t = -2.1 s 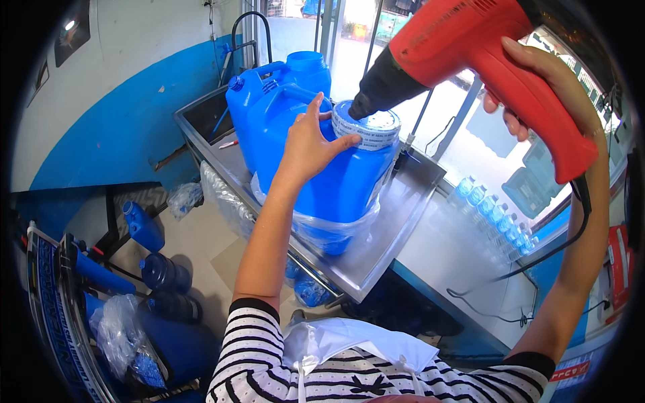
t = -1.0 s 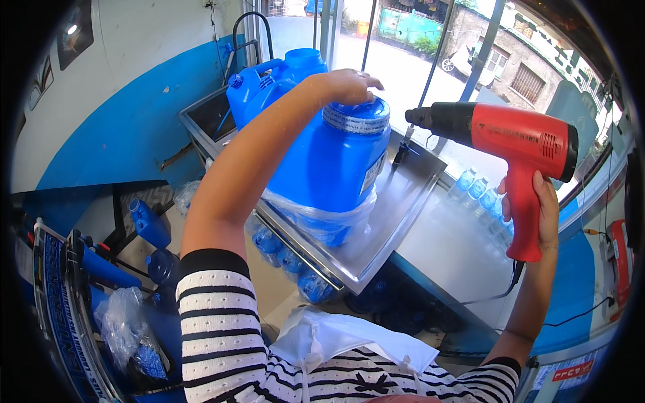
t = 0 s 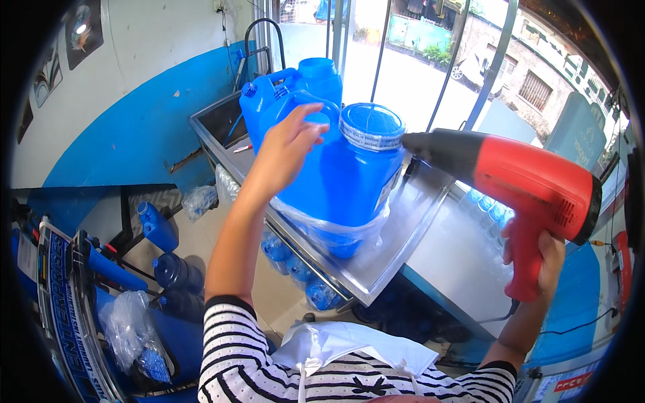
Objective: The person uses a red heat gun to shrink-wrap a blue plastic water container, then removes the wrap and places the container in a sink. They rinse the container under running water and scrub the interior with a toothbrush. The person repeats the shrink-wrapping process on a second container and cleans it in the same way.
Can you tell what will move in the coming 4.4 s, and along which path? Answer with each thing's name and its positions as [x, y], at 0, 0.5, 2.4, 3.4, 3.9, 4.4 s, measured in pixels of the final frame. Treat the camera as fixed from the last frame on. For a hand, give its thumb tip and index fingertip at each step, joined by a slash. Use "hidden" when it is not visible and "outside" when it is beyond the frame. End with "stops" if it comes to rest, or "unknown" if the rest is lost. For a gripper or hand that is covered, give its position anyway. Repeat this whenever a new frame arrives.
red heat gun: [524, 189] [512, 205] hidden hidden [512, 311] [512, 311]
blue plastic water container: [338, 176] [338, 176] [328, 184] [391, 207] [457, 238] [489, 256]
large blue cap with seal band: [372, 123] [372, 123] [362, 128] [474, 159] [540, 222] [549, 214]
clear plastic bag: [335, 232] [335, 232] [335, 232] [381, 266] [436, 289] [439, 303]
left hand: [313, 128]/[320, 109] [296, 219]/[308, 216] [258, 142]/[270, 140] [309, 200]/[313, 184] [408, 220]/[404, 205] [492, 300]/[474, 271]
right hand: [544, 221]/[525, 203] [532, 249]/[516, 237] [346, 131]/[364, 117] [455, 162]/[458, 143] [537, 214]/[533, 202] [550, 197]/[547, 199]

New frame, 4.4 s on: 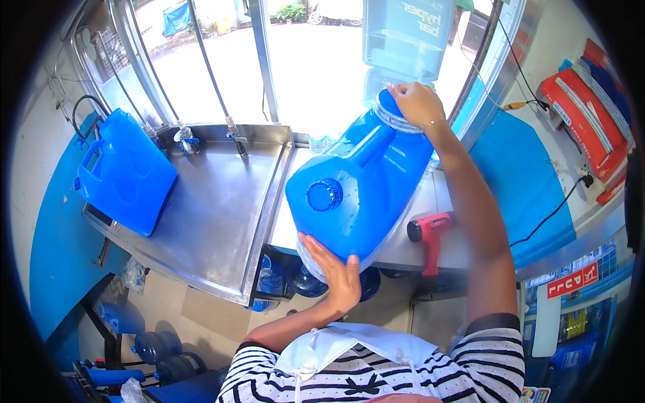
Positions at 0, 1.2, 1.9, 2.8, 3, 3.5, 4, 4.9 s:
blue plastic water container: [358, 191] [365, 189] [362, 182] [395, 200] [395, 193] [397, 192] [382, 194] [382, 196]
clear plastic bag: [322, 270] [370, 281] stops
left hand: [354, 255]/[307, 235] [287, 170]/[296, 166] [345, 226]/[355, 156] [393, 250]/[384, 176] [384, 249]/[380, 177] [385, 251]/[380, 182] [368, 99]/[364, 96] [364, 94]/[367, 94]
right hand: [390, 87]/[393, 91] [384, 119]/[389, 93] [398, 129]/[376, 96] [382, 122]/[369, 96] [397, 135]/[367, 109] [393, 136]/[365, 105] [374, 120]/[379, 88] [369, 127]/[378, 92]

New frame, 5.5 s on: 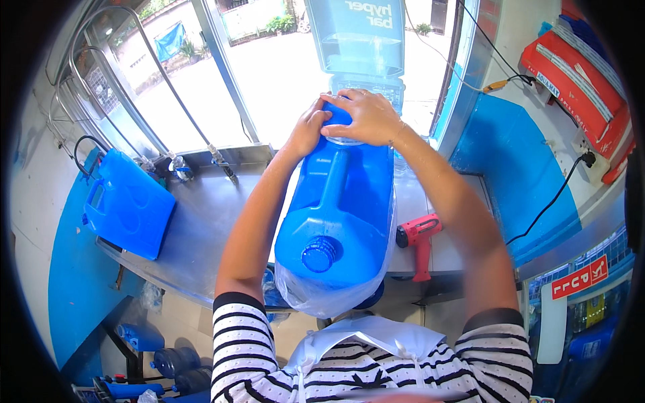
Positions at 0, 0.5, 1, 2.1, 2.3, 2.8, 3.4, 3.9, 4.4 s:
clear plastic bag: [324, 298] [324, 298] [324, 298] [324, 298] [324, 298] [324, 298] [324, 298] [329, 288] [327, 177]
left hand: [324, 113]/[326, 98] [304, 102]/[314, 92] [316, 107]/[323, 96] [321, 110]/[319, 97] [318, 107]/[321, 97] [318, 108]/[317, 96] [263, 162]/[280, 165] [292, 276]/[295, 274] [284, 48]/[311, 36]
right hand: [322, 135]/[325, 97] [336, 144]/[320, 98] [335, 140]/[318, 102] [329, 132]/[325, 96] [329, 133]/[316, 100] [335, 140]/[322, 107] [322, 117]/[344, 85] [316, 131]/[324, 98] [334, 120]/[336, 106]

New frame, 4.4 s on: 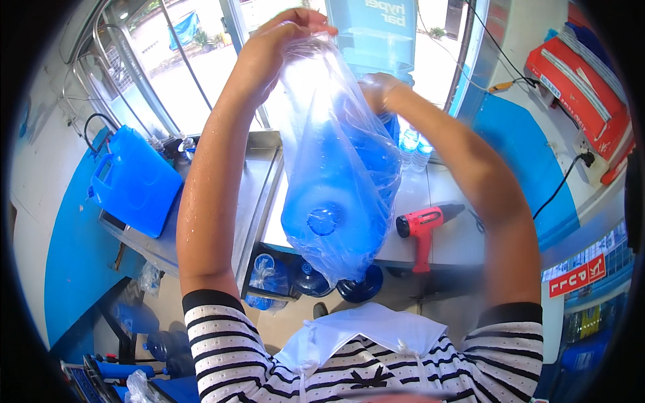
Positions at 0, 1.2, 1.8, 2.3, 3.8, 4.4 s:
clear plastic bag: [338, 151] [350, 191] [349, 180] [347, 176] [348, 174] [346, 181]
left hand: [307, 32]/[331, 24] [307, 89]/[306, 88] [310, 105]/[311, 108] [259, 62]/[258, 63] [373, 71]/[366, 81] [348, 98]/[360, 46]
right hand: [346, 106]/[348, 94] [411, 188]/[413, 179] [395, 76]/[369, 34] [440, 89]/[443, 85] [379, 58]/[371, 46] [368, 74]/[364, 80]

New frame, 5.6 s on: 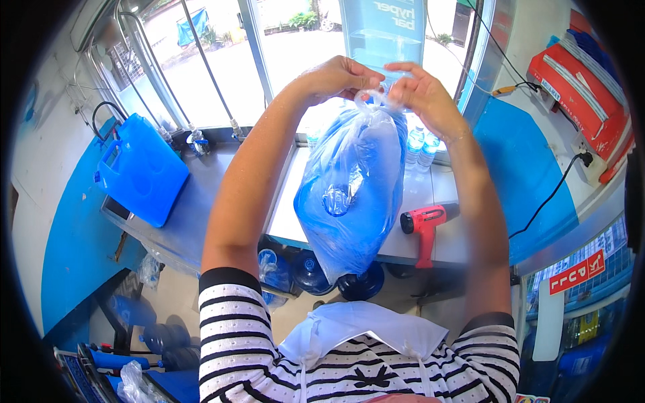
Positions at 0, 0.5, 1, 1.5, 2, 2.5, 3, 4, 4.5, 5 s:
red heat gun: [426, 223] [426, 223] [426, 223] [426, 223] [426, 223] [426, 223] [426, 223] [458, 194] [413, 244] [413, 244]
clear plastic bag: [352, 181] [352, 181] [349, 183] [340, 184] [341, 190] [345, 189] [360, 187] stops
glass door with PULL sign: [557, 320] [557, 320] [557, 320] [557, 320] [557, 320] [557, 320] [557, 320] [557, 320] [534, 353] [501, 368]
left hand: [384, 86]/[385, 87] [359, 80]/[363, 64] [260, 180]/[259, 174] [324, 288]/[320, 284] [333, 290]/[332, 292] [341, 288]/[343, 295] [333, 296]/[328, 291] [307, 306]/[309, 301] [286, 286]/[293, 279] [259, 284]/[267, 280]
right hand: [393, 88]/[382, 72] [371, 76]/[363, 64] [423, 149]/[421, 146] [340, 286]/[334, 286] [334, 289]/[334, 292] [341, 294]/[344, 292] [353, 291]/[354, 283] [459, 218]/[462, 202] [510, 282]/[520, 275] [465, 294]/[482, 283]

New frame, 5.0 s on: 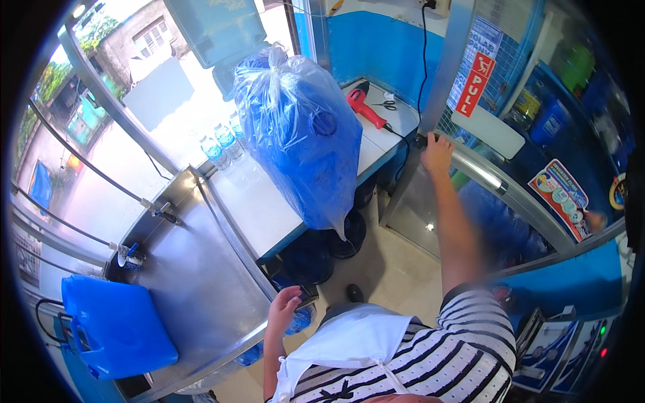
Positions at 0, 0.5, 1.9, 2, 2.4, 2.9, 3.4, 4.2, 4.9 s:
glass door with PULL sign: [504, 151] [491, 226] [484, 389] [484, 389] [484, 389] [466, 402] [470, 396] [482, 387] [475, 388]
left hand: [298, 299]/[298, 289] [305, 307]/[309, 297] [320, 298]/[318, 295] [321, 298]/[319, 294] [322, 305]/[319, 298] [321, 304]/[316, 296] stops
right hand: [428, 150]/[430, 133] [409, 222]/[416, 207] [366, 281]/[363, 274] [368, 283]/[365, 277] [379, 329]/[386, 317] outside outside outside outside

